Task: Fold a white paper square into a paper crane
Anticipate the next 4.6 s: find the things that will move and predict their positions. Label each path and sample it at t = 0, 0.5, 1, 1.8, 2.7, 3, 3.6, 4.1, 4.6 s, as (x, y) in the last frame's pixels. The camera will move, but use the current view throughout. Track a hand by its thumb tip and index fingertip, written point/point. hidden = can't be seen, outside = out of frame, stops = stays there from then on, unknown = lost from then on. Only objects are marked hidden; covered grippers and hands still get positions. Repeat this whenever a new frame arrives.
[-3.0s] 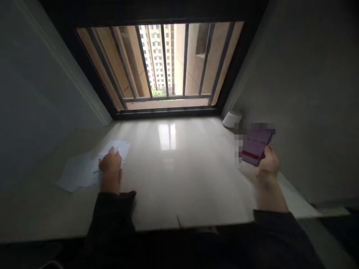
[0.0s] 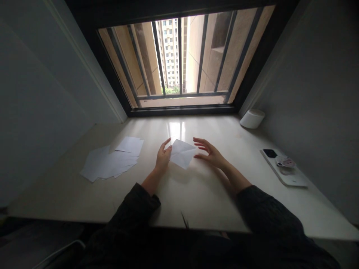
white paper square: (183, 153) (136, 146) (129, 144) stops
white paper square: hidden hidden hidden (158, 133) (185, 146) (187, 142) (188, 140) (190, 142) (188, 145)
left hand: (173, 146)/(171, 139) (137, 142)/(136, 133) (138, 149)/(126, 145) (161, 139)/(156, 139) (180, 143)/(180, 145) (182, 145)/(180, 147) (181, 144)/(177, 140) (182, 145)/(181, 141) (183, 145)/(183, 144)
right hand: (195, 157)/(194, 140) (200, 152)/(200, 141) (199, 153)/(198, 145) (197, 152)/(196, 145) (197, 144)/(197, 149) (201, 142)/(199, 146) (200, 145)/(203, 146) (200, 145)/(201, 143) (198, 147)/(199, 140)

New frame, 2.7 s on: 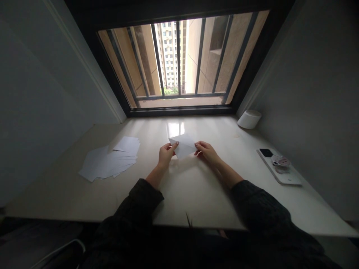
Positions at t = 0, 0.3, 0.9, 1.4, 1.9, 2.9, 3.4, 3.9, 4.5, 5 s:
white paper square: (183, 146) (185, 143) (187, 140) (188, 142) (187, 146) (192, 148) (190, 145) (188, 143) (189, 140) (188, 140)
right hand: (195, 145)/(196, 149) (199, 142)/(197, 146) (198, 145)/(201, 146) (198, 145)/(199, 143) (196, 147)/(197, 140) (196, 149)/(194, 146) (198, 147)/(197, 144) (200, 145)/(200, 145) stops

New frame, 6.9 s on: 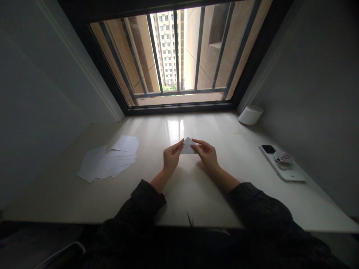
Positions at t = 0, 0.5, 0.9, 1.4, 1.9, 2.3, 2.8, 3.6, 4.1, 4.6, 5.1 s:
left hand: (184, 145)/(183, 139) (185, 146)/(185, 142) (181, 142)/(180, 141) (183, 144)/(182, 142) (177, 141)/(176, 140) (183, 144)/(183, 141) (190, 148)/(190, 151) (187, 147)/(186, 150) (185, 147)/(184, 150) (187, 147)/(187, 149) (185, 145)/(184, 149)
right hand: (192, 147)/(192, 140) (192, 148)/(191, 144) (189, 147)/(190, 143) (187, 146)/(186, 148) (184, 149)/(185, 153) (189, 147)/(190, 152) (193, 145)/(195, 150) (201, 141)/(201, 145) (199, 143)/(197, 146) (192, 147)/(192, 151) (189, 149)/(188, 152)

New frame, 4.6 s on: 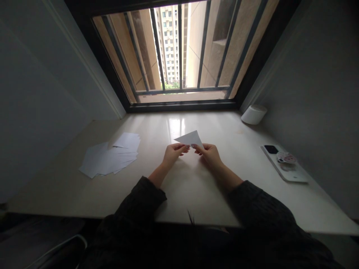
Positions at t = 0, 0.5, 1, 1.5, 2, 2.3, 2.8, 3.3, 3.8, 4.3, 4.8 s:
left hand: (188, 145)/(188, 147) (186, 143)/(185, 147) (183, 142)/(182, 145) (184, 143)/(183, 147) (184, 143)/(185, 146) (180, 140)/(182, 143) (185, 144)/(184, 138) (184, 145)/(185, 142) (181, 141)/(180, 143) (179, 140)/(179, 143) (184, 142)/(180, 142)
right hand: (193, 145)/(193, 150) (190, 147)/(189, 150) (192, 146)/(193, 150) (196, 145)/(197, 149) (199, 145)/(200, 148) (197, 145)/(198, 149) (194, 148)/(196, 153) (195, 147)/(195, 147) (196, 147)/(198, 146) (199, 141)/(199, 146) (199, 142)/(203, 145)

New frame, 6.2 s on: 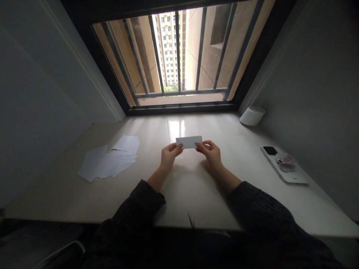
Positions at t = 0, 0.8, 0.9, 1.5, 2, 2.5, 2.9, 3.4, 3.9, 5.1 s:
left hand: (183, 145)/(182, 143) (183, 145)/(182, 144) (183, 145)/(182, 144) (185, 146)/(183, 147) (184, 145)/(184, 146) (185, 145)/(183, 145) (182, 144)/(181, 145) (183, 145)/(182, 146) (187, 148)/(186, 150) (182, 144)/(183, 148)
right hand: (198, 144)/(202, 145) (198, 143)/(203, 142) (198, 143)/(203, 142) (198, 143)/(204, 142) (189, 149)/(189, 149) (195, 145)/(195, 146) (197, 146)/(197, 147) (195, 149)/(194, 151) (192, 149)/(191, 151) (195, 148)/(199, 135)

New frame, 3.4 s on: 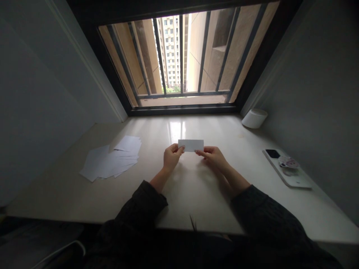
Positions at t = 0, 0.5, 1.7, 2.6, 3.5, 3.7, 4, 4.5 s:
left hand: (185, 146)/(184, 147) (189, 149)/(188, 151) (184, 145)/(185, 149) (179, 142)/(181, 139) (183, 145)/(181, 148) (185, 145)/(184, 148) (183, 144)/(181, 147) (184, 145)/(178, 141)
right hand: (197, 151)/(197, 152) (194, 150)/(193, 152) (197, 150)/(201, 136) (199, 148)/(199, 146) (201, 145)/(201, 149) (202, 145)/(201, 146) (200, 146)/(201, 147) (201, 146)/(205, 145)

